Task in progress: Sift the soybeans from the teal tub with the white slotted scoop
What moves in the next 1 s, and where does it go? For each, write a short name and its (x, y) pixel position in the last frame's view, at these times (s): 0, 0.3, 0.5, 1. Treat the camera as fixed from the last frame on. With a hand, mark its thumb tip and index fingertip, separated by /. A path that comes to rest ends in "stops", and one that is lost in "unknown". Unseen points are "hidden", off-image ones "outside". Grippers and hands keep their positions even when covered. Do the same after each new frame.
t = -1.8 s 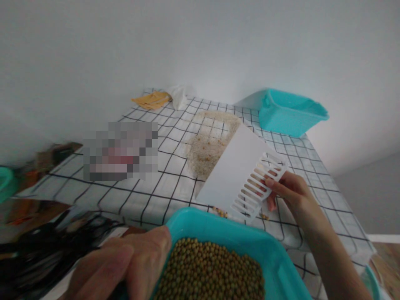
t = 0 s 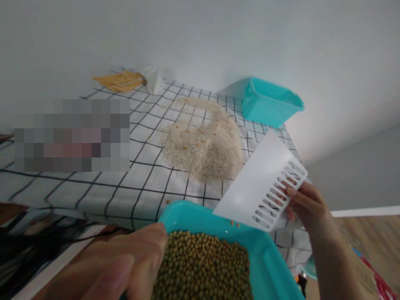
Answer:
teal tub of soybeans: hidden hidden (194, 271) (158, 293)
white slotted scoop: (266, 183) (277, 175) (268, 173) (253, 167)
right hand: (284, 192)/(284, 197) (293, 187)/(293, 196) (283, 184)/(282, 188) (267, 183)/(266, 188)

